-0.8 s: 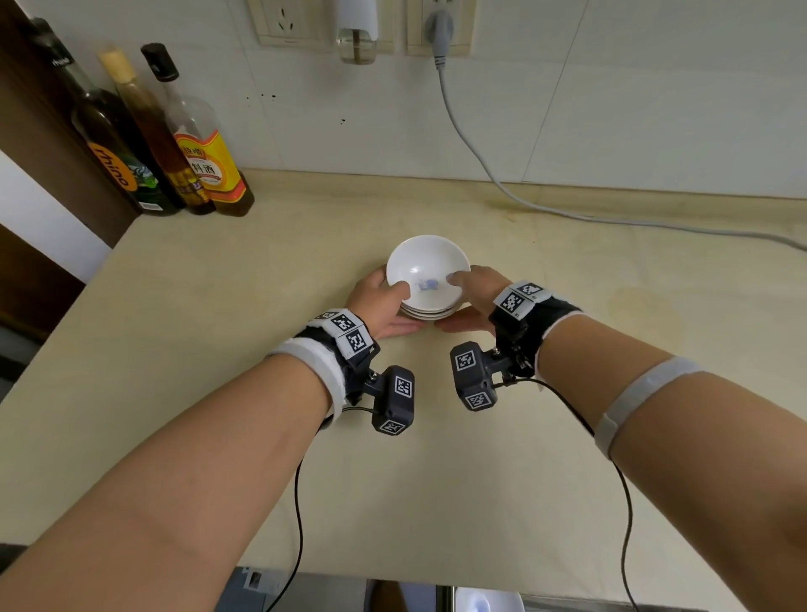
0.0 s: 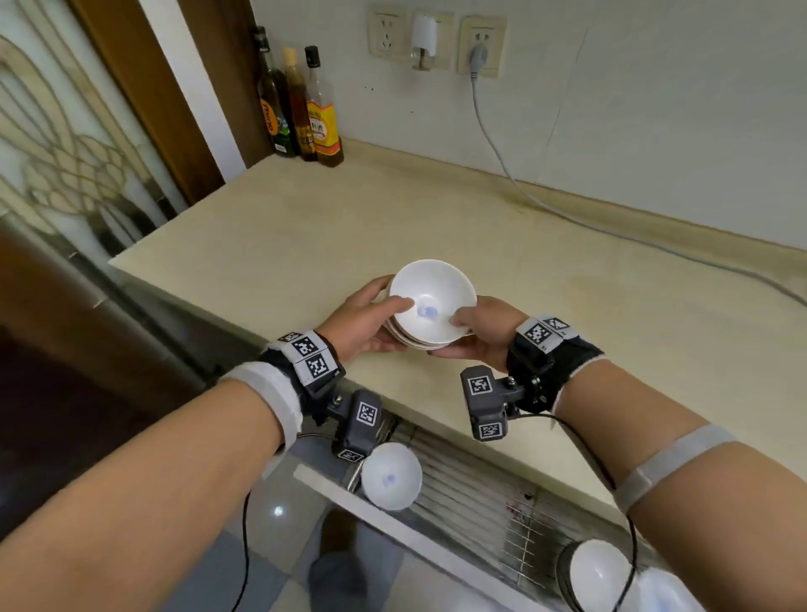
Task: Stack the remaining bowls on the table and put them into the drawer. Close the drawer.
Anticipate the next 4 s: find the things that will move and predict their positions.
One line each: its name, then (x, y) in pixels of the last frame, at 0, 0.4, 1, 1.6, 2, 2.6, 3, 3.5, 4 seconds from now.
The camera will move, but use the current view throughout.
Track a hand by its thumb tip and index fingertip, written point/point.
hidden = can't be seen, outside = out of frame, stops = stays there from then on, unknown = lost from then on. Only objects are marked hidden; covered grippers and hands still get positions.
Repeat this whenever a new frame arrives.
stack of white bowls: (430, 304) (523, 553) (507, 568) (467, 521) (471, 526) (499, 562) stops
white-fronted wire dish drawer: (479, 520) (479, 520) (513, 565) (477, 577) (474, 587) (489, 573) (522, 546) (531, 529) (539, 499)
left hand: (412, 299)/(410, 279) (364, 448)/(342, 463) (381, 503)/(372, 515) (367, 515)/(365, 520) (365, 514)/(355, 519) (370, 518)/(374, 528) (377, 518)/(370, 527) (376, 540)/(383, 534) (432, 506)/(437, 496)
right hand: (453, 326)/(443, 312) (484, 461)/(461, 436) (514, 528)/(503, 517) (484, 531)/(480, 518) (482, 538)/(477, 521) (512, 526)/(508, 521) (622, 601)/(605, 610) outside outside

